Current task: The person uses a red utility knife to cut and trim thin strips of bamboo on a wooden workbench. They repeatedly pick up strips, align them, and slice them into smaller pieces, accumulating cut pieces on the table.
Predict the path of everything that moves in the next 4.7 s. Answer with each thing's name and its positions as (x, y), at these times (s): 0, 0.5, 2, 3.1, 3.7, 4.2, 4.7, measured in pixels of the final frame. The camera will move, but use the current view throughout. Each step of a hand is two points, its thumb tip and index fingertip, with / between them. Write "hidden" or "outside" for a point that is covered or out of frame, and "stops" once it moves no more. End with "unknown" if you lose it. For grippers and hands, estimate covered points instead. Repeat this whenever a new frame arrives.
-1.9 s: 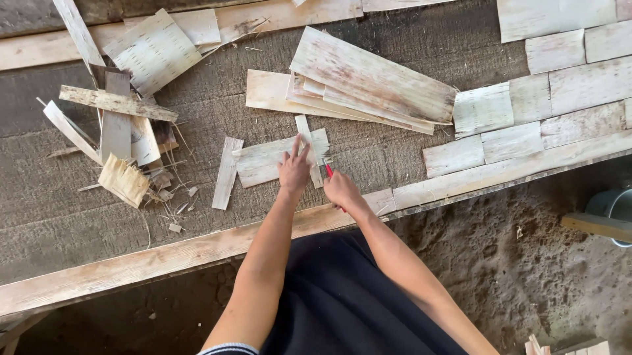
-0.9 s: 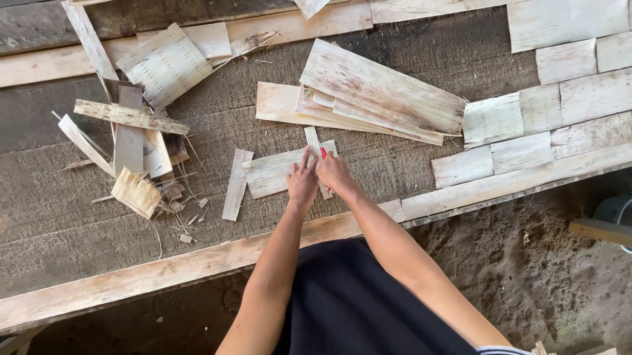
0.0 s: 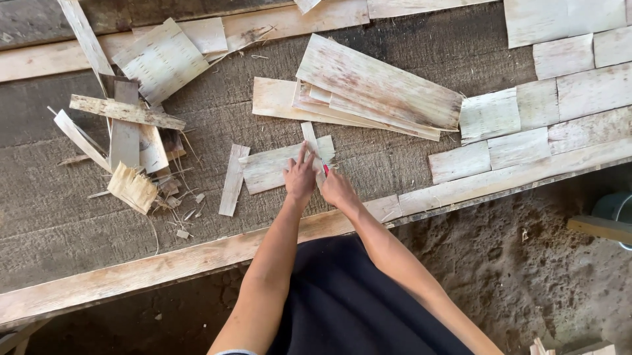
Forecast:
red utility knife: (326, 171) (332, 184) (329, 180) (362, 178) (339, 204) stops
wide bamboo sheet with a mottled brown underside: (286, 165) (286, 164) (286, 165) (280, 169) (275, 188) (314, 183) (341, 185)
short narrow pale bamboo strip: (315, 158) (315, 158) (315, 159) (344, 148) (299, 183) stops
left hand: (317, 172)/(314, 154) (317, 172)/(313, 153) (315, 172)/(313, 154) (295, 189)/(279, 151) (297, 215)/(267, 174) (333, 209)/(310, 167) (352, 209)/(339, 163)
right hand: (325, 182)/(330, 174) (335, 194)/(337, 189) (330, 192)/(334, 185) (340, 188)/(349, 185) (327, 183)/(326, 171) (369, 177)/(361, 176) (411, 170)/(393, 155)

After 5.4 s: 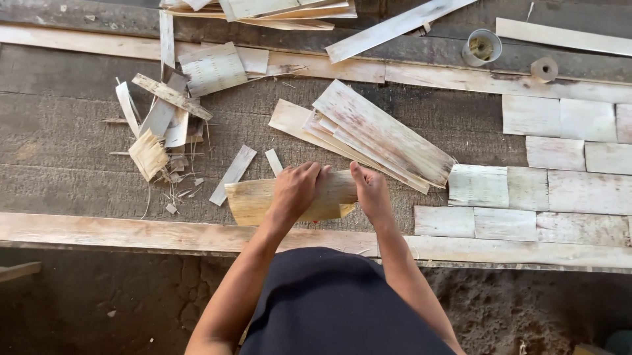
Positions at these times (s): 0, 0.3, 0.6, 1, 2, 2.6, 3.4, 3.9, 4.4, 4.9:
wide bamboo sheet with a mottled brown underside: (290, 198) (291, 201) (295, 202) (313, 206) (313, 191) (318, 202) (301, 220) (249, 206) (226, 172) (235, 171)
left hand: (328, 170)/(317, 179) (328, 170)/(316, 181) (329, 170)/(318, 179) (342, 171)/(332, 185) (338, 177)/(317, 170) (328, 181)/(316, 181) (312, 193)/(300, 197) (237, 225)/(264, 195) (234, 203)/(219, 154) (236, 204)/(232, 153)
right hand: (352, 165)/(352, 190) (346, 160)/(358, 190) (350, 158)/(351, 190) (350, 160)/(328, 185) (326, 188)/(338, 165) (336, 182)/(345, 163) (322, 191)/(324, 183) (274, 181)/(277, 175) (274, 160)/(274, 157) (275, 154)/(280, 162)

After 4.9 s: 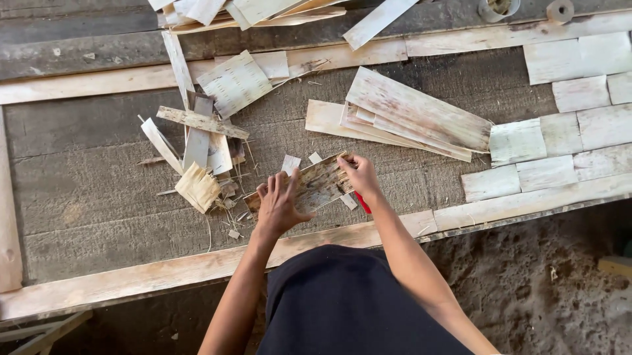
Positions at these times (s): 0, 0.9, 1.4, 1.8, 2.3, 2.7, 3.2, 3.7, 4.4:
red utility knife: (361, 201) (382, 182) (373, 174) (370, 175) (369, 172) (372, 177) (376, 181) (386, 190) (369, 162)
wide bamboo sheet with a mottled brown underside: (301, 188) (317, 191) (338, 183) stops
left hand: (312, 220)/(296, 172) (333, 206)/(309, 174) (352, 198)/(335, 160) stops
right hand: (336, 163)/(340, 168) (380, 187)/(379, 192) (375, 188)/(377, 188) (370, 188)/(373, 187) (370, 188)/(373, 186) (372, 192)/(376, 187) (376, 197)/(380, 192) (383, 203)/(388, 205) (365, 176)/(369, 178)

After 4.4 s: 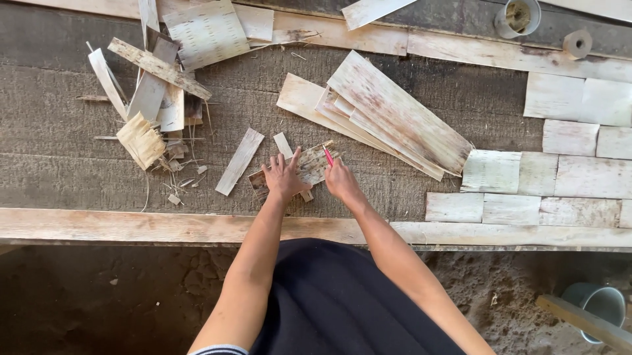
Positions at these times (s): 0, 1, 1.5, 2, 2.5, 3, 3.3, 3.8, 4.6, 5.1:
red utility knife: (329, 158) (327, 157) (329, 167) (338, 180) (360, 185) (299, 221) stops
wide bamboo sheet with a mottled brown underside: (296, 172) (297, 172) (298, 173) (299, 171) (299, 168) (315, 162) (329, 170) (338, 180) (347, 188) (343, 194)
left hand: (313, 189)/(298, 147) (316, 189)/(299, 148) (316, 190)/(298, 148) (314, 188)/(298, 146) (315, 191)/(298, 147) (325, 194)/(308, 136) (336, 202)/(337, 142) (345, 215)/(342, 151) (346, 223)/(353, 162) (343, 225)/(349, 167)
right hand: (325, 171)/(330, 174) (323, 171)/(329, 173) (326, 179)/(332, 176) (335, 192)/(339, 192) (353, 192)/(355, 197) (350, 169)/(341, 174) (380, 156)/(385, 184) (392, 158)/(385, 182) (396, 165)/(389, 171) (399, 172)/(386, 162)

